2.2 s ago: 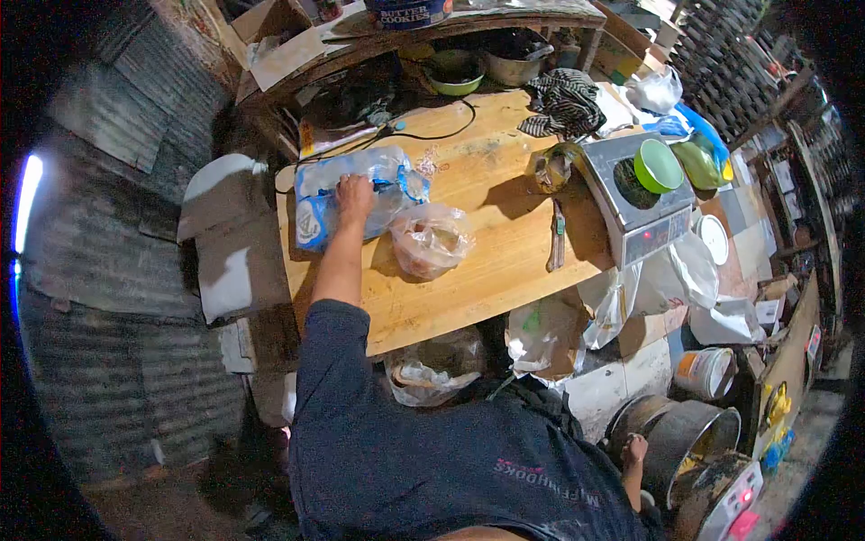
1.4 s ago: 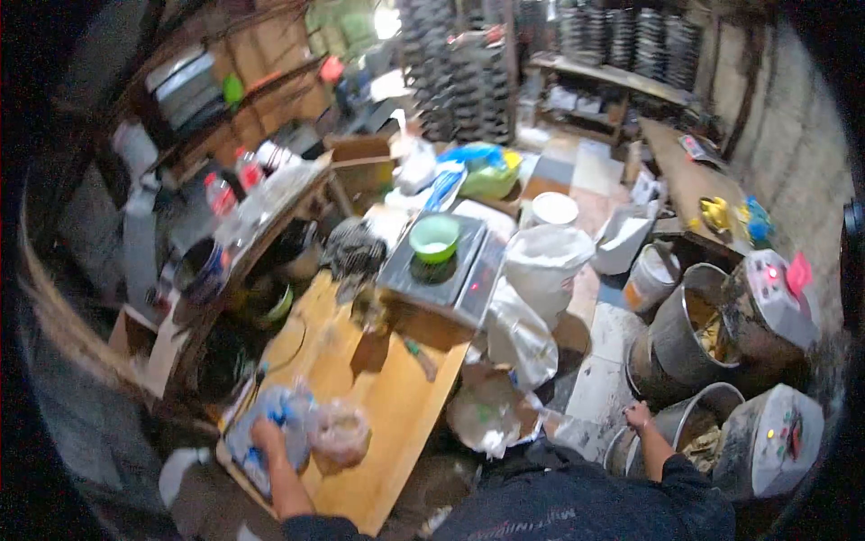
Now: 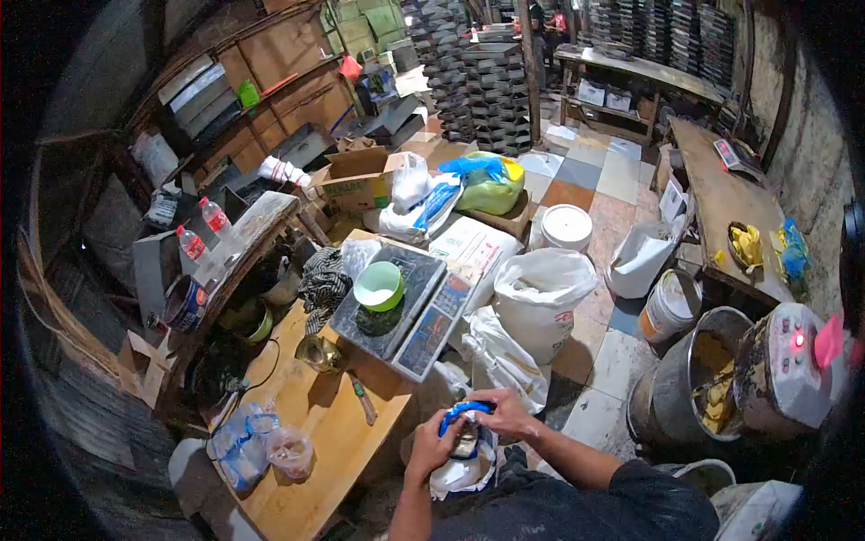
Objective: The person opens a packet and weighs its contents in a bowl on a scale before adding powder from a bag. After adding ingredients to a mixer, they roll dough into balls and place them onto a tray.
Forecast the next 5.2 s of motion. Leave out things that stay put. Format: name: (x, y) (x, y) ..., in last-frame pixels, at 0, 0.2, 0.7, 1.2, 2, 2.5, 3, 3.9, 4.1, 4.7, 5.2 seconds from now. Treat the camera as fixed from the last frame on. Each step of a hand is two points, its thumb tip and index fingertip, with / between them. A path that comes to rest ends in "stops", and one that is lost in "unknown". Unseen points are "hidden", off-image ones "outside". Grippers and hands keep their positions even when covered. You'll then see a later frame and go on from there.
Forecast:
small blue-edged plastic packet: (464, 426) (464, 431) (431, 450) (375, 474) (362, 455) (351, 487) (356, 450) (350, 450) (351, 450) (357, 448) (357, 447)
knife with green-wrapped handle: (361, 396) (361, 396) (361, 396) (361, 396) (361, 396) (352, 388) (364, 423) (356, 435) (352, 438) (355, 442) (366, 434)
left hand: (462, 422)/(457, 416) (458, 424)/(454, 419) (423, 431)/(420, 429) (358, 449)/(365, 455) (348, 449)/(360, 447) (331, 482)/(344, 481) (340, 440)/(338, 445) stops
right hand: (472, 412)/(466, 403) (475, 413)/(468, 404) (440, 432)/(434, 423) (379, 461)/(379, 452) (366, 416)/(364, 410) (357, 405)/(361, 391) (371, 429)/(366, 417) (357, 435)/(351, 425) (357, 436)/(351, 429) (362, 435)/(356, 425) (383, 432)/(376, 421)

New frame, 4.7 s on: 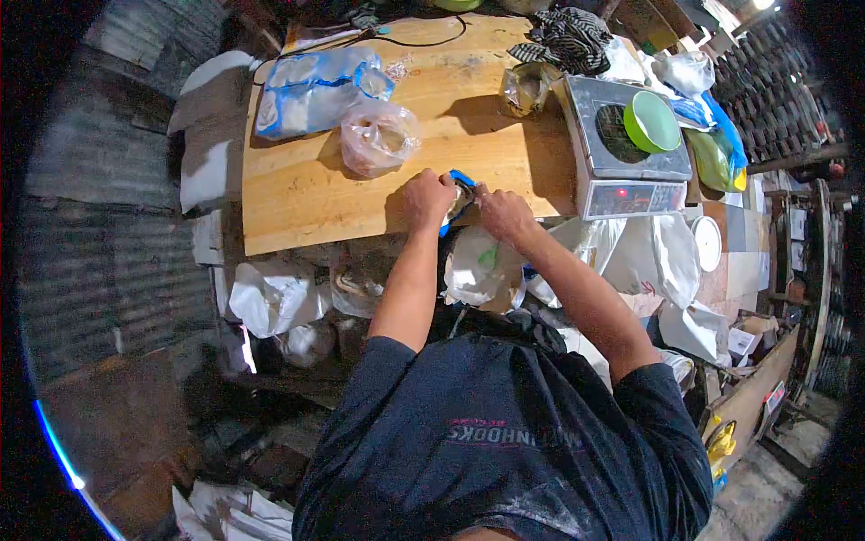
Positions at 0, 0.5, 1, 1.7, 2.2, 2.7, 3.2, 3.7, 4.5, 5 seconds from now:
small blue-edged plastic packet: (456, 202) (456, 202) (458, 194) (463, 181) (494, 178) (635, 187) (667, 119) (660, 116) (671, 101) (674, 103)
knife with green-wrapped handle: (469, 200) (494, 207) (518, 172) (539, 179) stops
left hand: (446, 173)/(433, 179) (450, 172)/(437, 181) (448, 159)/(446, 185) (456, 174)/(445, 175) (486, 169)/(470, 182) (666, 166)/(656, 180) (650, 112)/(643, 106) (673, 138)/(670, 93) (686, 118)/(666, 84) (686, 116)/(671, 87)
right hand: (486, 203)/(486, 185) (511, 223)/(512, 204) (523, 185)/(526, 165) (481, 176)/(480, 174) (531, 162)/(529, 154) (658, 185)/(635, 177) (707, 122)/(699, 122) (684, 108)/(689, 99) (710, 116)/(708, 101) (703, 120)/(708, 97)

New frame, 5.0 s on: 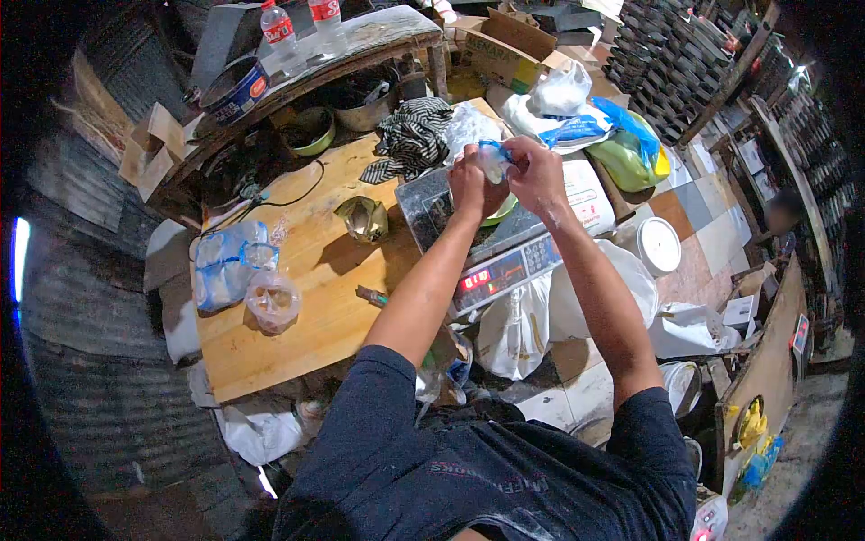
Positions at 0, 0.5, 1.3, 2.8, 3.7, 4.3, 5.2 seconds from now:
small blue-edged plastic packet: (492, 160) (503, 165) (500, 182) (343, 315) stops
small blue-edged plastic packet: (259, 256) (259, 256) (259, 256) (399, 265) (488, 171) (480, 156) (510, 169)
left hand: (506, 167)/(477, 147) (478, 176)/(461, 161) (462, 185)/(456, 177) (342, 266)/(345, 262) (491, 189)/(460, 156) (506, 159)/(469, 145) (490, 189)/(467, 159)
right hand: (512, 165)/(507, 135) (521, 169)/(521, 166) (520, 193)/(521, 180) (414, 294)/(395, 286) (517, 165)/(507, 145) (519, 171)/(530, 116) (529, 176)/(531, 154)

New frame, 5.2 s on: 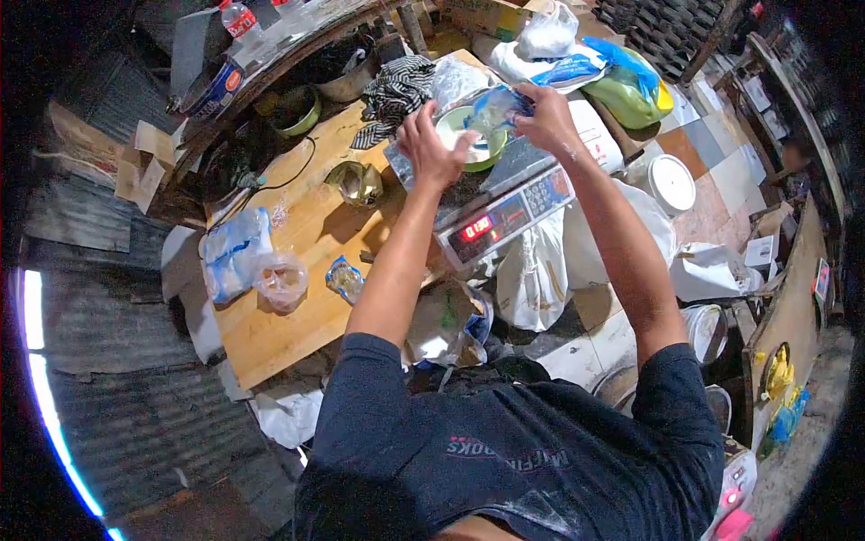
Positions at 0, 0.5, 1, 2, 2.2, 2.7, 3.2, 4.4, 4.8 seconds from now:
small blue-edged plastic packet: (495, 110) (493, 110) (488, 128) (333, 274) (327, 259) stops
gold foil powder bag: (354, 183) (354, 183) (354, 183) (354, 183) (354, 183) (354, 183) (360, 185) (492, 198) (544, 120)
left hand: (473, 132)/(445, 105) (454, 121)/(457, 127) (456, 121)/(451, 123) (295, 362)/(293, 360) (289, 345)/(290, 343) (305, 276)/(298, 273) (345, 173)/(337, 169) (326, 283)/(314, 267) (341, 337)/(313, 325)
right hand: (512, 112)/(511, 90) (516, 117)/(513, 102) (511, 139)/(515, 134) (348, 304)/(322, 278) (342, 298)/(318, 269) (501, 258)/(507, 237) (535, 240)/(544, 229) (538, 226)/(496, 195) (580, 148)/(568, 115)

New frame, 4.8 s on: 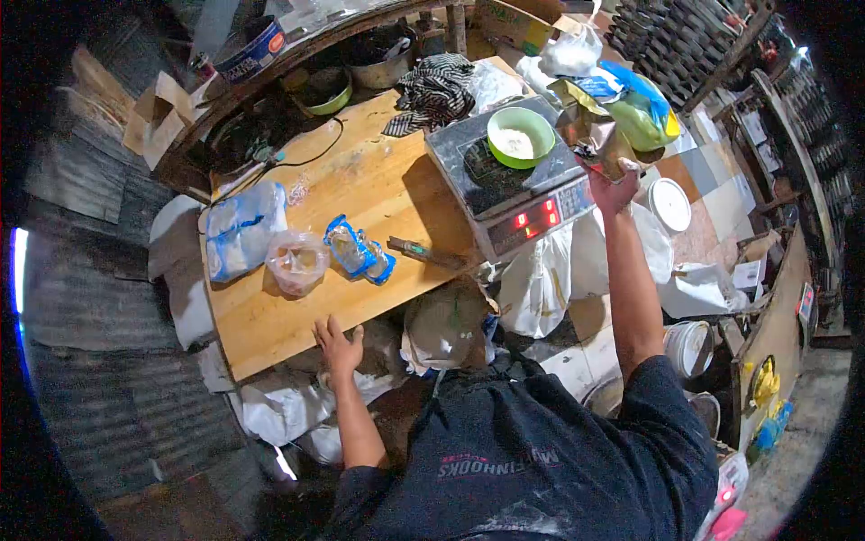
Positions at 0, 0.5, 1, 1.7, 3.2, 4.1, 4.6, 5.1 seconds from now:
gold foil powder bag: (592, 130) (575, 124) (566, 121) stops
right hand: (625, 158)/(614, 129) (608, 139)/(599, 111) (603, 133)/(595, 104) (599, 134)/(589, 102) (601, 127)/(593, 94) stops

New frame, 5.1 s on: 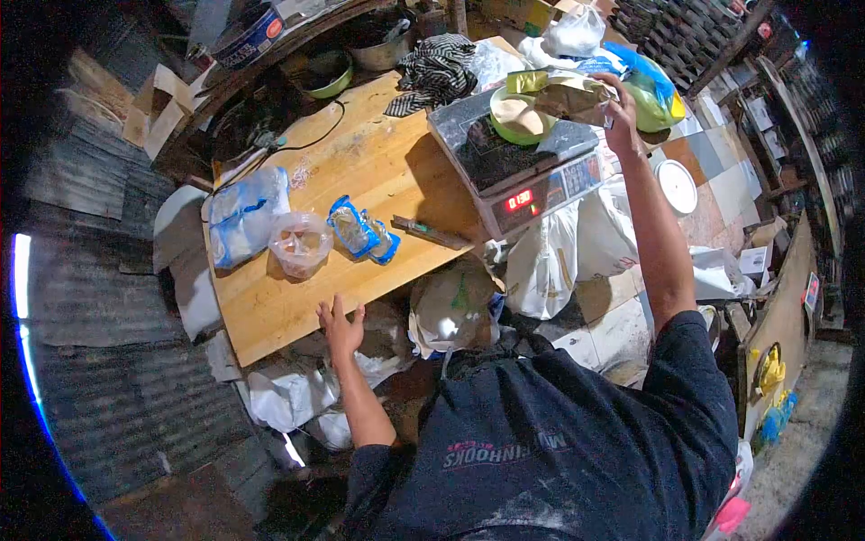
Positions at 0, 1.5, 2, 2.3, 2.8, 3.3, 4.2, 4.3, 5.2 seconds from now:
gold foil powder bag: (565, 96) (564, 98) (562, 96) (562, 93) (565, 95) (572, 94) (565, 92) (566, 92) (518, 155)
left hand: (362, 304)/(335, 291) (364, 306)/(334, 291) (363, 306)/(334, 292) (364, 305)/(334, 291) (363, 306)/(334, 291) (363, 306)/(334, 291) (364, 306)/(334, 291) (364, 306)/(334, 291) (374, 249)/(356, 227)
right hand: (607, 102)/(598, 68) (605, 104)/(594, 74) (605, 101)/(601, 66) (603, 102)/(593, 73) (608, 100)/(599, 73) (606, 108)/(606, 79) (608, 99)/(606, 68) (607, 102)/(605, 70) (564, 172)/(517, 166)

